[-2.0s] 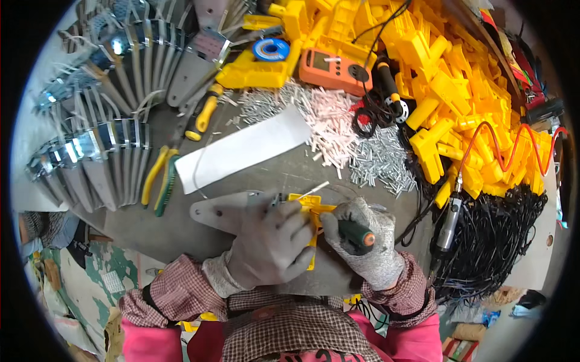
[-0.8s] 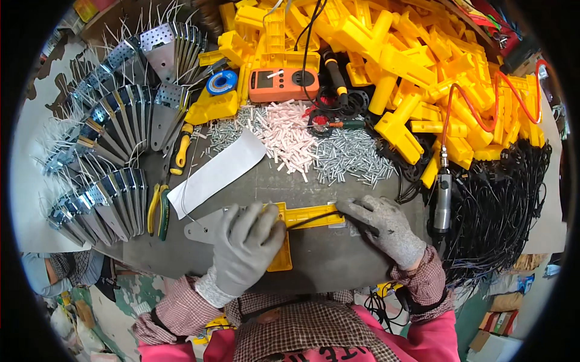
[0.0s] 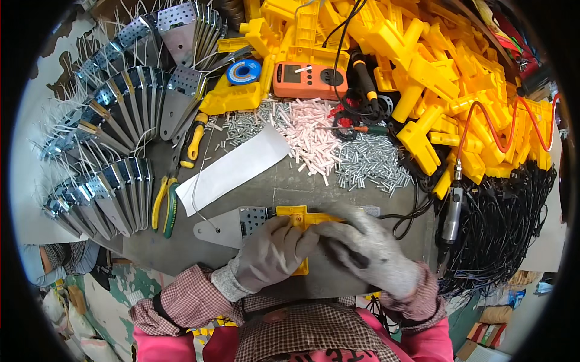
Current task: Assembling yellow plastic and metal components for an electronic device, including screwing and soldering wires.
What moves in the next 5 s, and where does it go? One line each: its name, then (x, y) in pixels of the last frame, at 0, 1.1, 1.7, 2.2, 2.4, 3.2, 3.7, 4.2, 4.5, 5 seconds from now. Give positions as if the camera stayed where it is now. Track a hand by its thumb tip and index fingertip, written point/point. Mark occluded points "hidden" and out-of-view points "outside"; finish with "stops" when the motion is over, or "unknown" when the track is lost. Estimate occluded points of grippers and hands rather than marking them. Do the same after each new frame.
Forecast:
yellow tool body with metal heating plate: (290, 217) (291, 221) (281, 226) (266, 222) (295, 223) (275, 224) (275, 224) (277, 226) stops
yellow plastic housing cover: hidden (494, 218) (310, 237) (303, 246) (302, 238) (299, 235) (299, 235) (298, 233) (298, 235) (296, 242)
white paper strip: (233, 170) (233, 170) (233, 170) (233, 170) (233, 170) (204, 104) (212, 112) (207, 159) stops
left hand: (302, 244)/(308, 231) (320, 284)/(302, 250) (299, 297)/(303, 269) (312, 279)/(311, 221) (299, 233)/(295, 196) (250, 145)/(245, 136) (234, 147)/(236, 142) (277, 276)/(287, 269) (279, 286)/(288, 274) (246, 156)/(239, 144)
right hand: (338, 241)/(326, 222) (464, 209)/(460, 187) (321, 242)/(320, 210) (317, 192)/(328, 175) (266, 145)/(271, 124) (273, 127)/(274, 119) (321, 223)/(321, 212) (322, 286)/(310, 274) (326, 282)/(308, 272) (273, 140)/(266, 133)

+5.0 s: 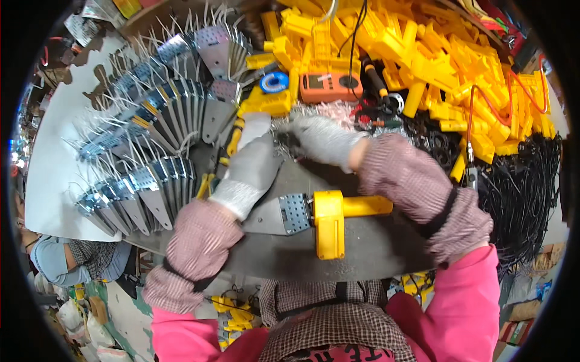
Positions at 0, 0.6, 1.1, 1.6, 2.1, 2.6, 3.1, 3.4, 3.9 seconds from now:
yellow tool body with metal heating plate: (310, 211) (310, 211) (361, 212) (299, 210) (302, 217) (317, 220) (307, 215) (309, 221) (289, 219)
yellow plastic housing cover: (330, 220) (330, 220) (324, 237) (325, 258) (322, 226) (330, 228) (327, 225) (328, 229) (371, 211)
silver pneumatic screwdriver: (471, 176) (471, 176) (471, 176) (471, 176) (471, 176) (471, 176) (471, 176) (471, 176) (465, 188)
left hand: (273, 159)/(266, 149) (265, 154)/(261, 151) (364, 200)/(367, 195) (359, 215)/(371, 201) (261, 154)/(265, 147) (322, 203)/(339, 192) (292, 243)/(295, 183) (293, 245)/(305, 195) (358, 240)/(370, 195)
right hand: (294, 143)/(288, 138) (336, 146)/(331, 137) (385, 219)/(385, 210) (374, 220)/(378, 212) (372, 220)/(375, 212) (374, 223)/(378, 215) (463, 201)/(479, 173) (366, 232)/(358, 200) (459, 212)/(473, 184)

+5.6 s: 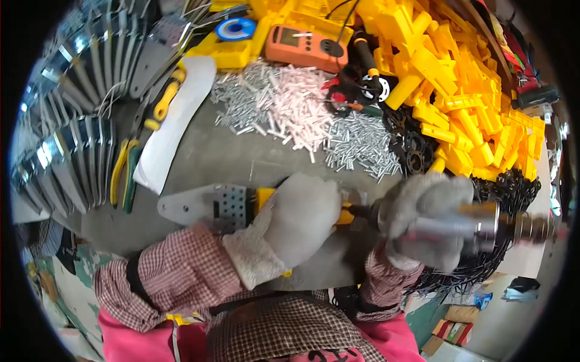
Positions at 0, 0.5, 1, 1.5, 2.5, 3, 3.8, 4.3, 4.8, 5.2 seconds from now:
yellow tool body with metal heating plate: (251, 205) (286, 179) (285, 179) (289, 183) (296, 219) (292, 196) (251, 203) (288, 223) (278, 226) (279, 226)
yellow plastic housing cover: (266, 199) (302, 172) (299, 172) (302, 176) (299, 241) (307, 209) (286, 253) (266, 248) (261, 213) (259, 226)
black power cord: (391, 208) (391, 208) (391, 208) (391, 208) (390, 209) (390, 210) (400, 221) (324, 249) (158, 275) hidden
silver pneumatic screwdriver: (449, 223) outside outside outside (385, 215) (440, 331) (440, 210) stops
left hand: (323, 221)/(325, 199) (342, 210)/(332, 200) (340, 211)/(331, 198) (343, 217)/(332, 203) (284, 222)/(296, 185) (326, 210)/(328, 188) (321, 231)/(314, 217) (329, 225)/(320, 207) (222, 227)/(247, 265) (331, 152)/(328, 137)
right hand: (456, 275)/(447, 227) outside/(324, 327) outside outside (310, 271)/(324, 184) (473, 351)/(460, 317) (431, 198)/(435, 194) (436, 151)/(446, 140) (378, 180)/(399, 155) (363, 151)/(372, 133)

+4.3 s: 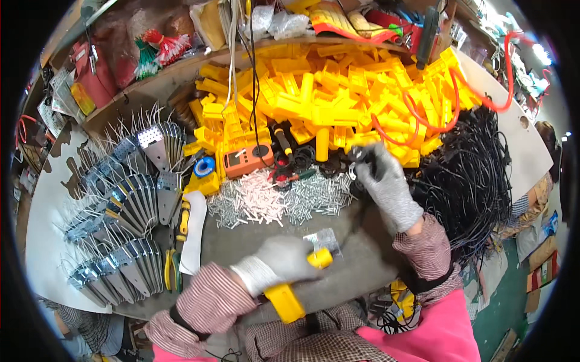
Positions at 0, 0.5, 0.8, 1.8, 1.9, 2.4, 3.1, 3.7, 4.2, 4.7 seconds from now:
yellow tool body with metal heating plate: (295, 276) (286, 279) (283, 278) (288, 284) (284, 287) (286, 289) (292, 274) stops
yellow plastic housing cover: (285, 299) (266, 273) (269, 282) (273, 290) (270, 293) (268, 293) (281, 292) stops
black power cord: (274, 274) (191, 301) hidden hidden hidden hidden (176, 278) stops
silver pneumatic screwdriver: (405, 204) (407, 205) (407, 205) (407, 205) (407, 205) (407, 205) (407, 205) (407, 205) (408, 205) (417, 197)
left hand: (313, 263)/(303, 254) (236, 284)/(262, 306) (298, 215)/(291, 207) (296, 260)/(301, 259) (294, 264)/(297, 263) (290, 274)/(293, 272) (293, 292)/(293, 265) (297, 289)/(290, 266) (295, 286)/(291, 267) (295, 284)/(291, 262)
right hand: (358, 169)/(360, 156) (344, 214)/(354, 186) (322, 202)/(321, 185) (321, 294)/(306, 280) (317, 296)/(302, 285) (311, 291)/(304, 284) (304, 294)/(295, 280) (310, 289)/(296, 276) (411, 227)/(419, 199) (412, 222)/(421, 200)

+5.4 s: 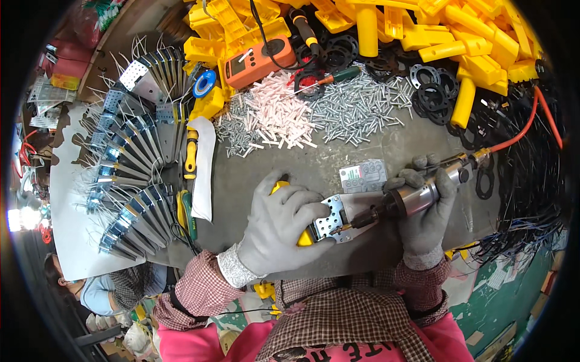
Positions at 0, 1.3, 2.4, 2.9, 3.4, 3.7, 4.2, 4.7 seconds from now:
yellow plastic housing cover: (304, 238) (308, 241) (303, 244) (304, 244) (308, 247) (308, 243) (282, 188) (282, 189)
silver pneumatic screwdriver: (421, 195) (415, 202) (417, 204) (414, 208) (410, 209) (412, 208) (413, 193) (414, 194)
left hand: (324, 240)/(319, 213) (326, 246)/(317, 213) (321, 250)/(316, 217) (322, 247)/(317, 216) (332, 253)/(317, 217) (330, 243)/(315, 219) (314, 224)/(316, 216) (314, 227)/(315, 216)
right hand: (440, 173)/(432, 160) (437, 180)/(425, 165) (438, 181)/(429, 169) (435, 187)/(428, 171) (432, 192)/(413, 185) (430, 191)/(421, 163) (429, 180)/(427, 152) (445, 175)/(439, 150)

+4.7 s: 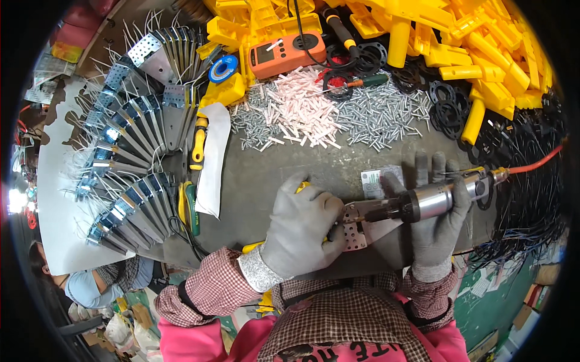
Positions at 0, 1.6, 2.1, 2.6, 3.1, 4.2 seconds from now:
yellow tool body with metal heating plate: (344, 230) (324, 237) (327, 242) (331, 245) (328, 243) (327, 238)
yellow plastic housing cover: (303, 187) (301, 228) (311, 259) stops
black power cord: (182, 232) (197, 250) stops
silver pneumatic screwdriver: (430, 200) (436, 200) (423, 202) (426, 207) (420, 208) (427, 226)
left hand: (332, 227)/(336, 217) (280, 267)/(269, 237) (283, 263)/(284, 233) (291, 266)/(285, 233) (289, 265)/(284, 232) (282, 263)/(283, 231)
right hand: (458, 185)/(453, 162) (454, 197)/(452, 156) (446, 188)/(436, 167) (450, 195)/(443, 175) (443, 195)/(435, 182) (449, 214)/(442, 188)

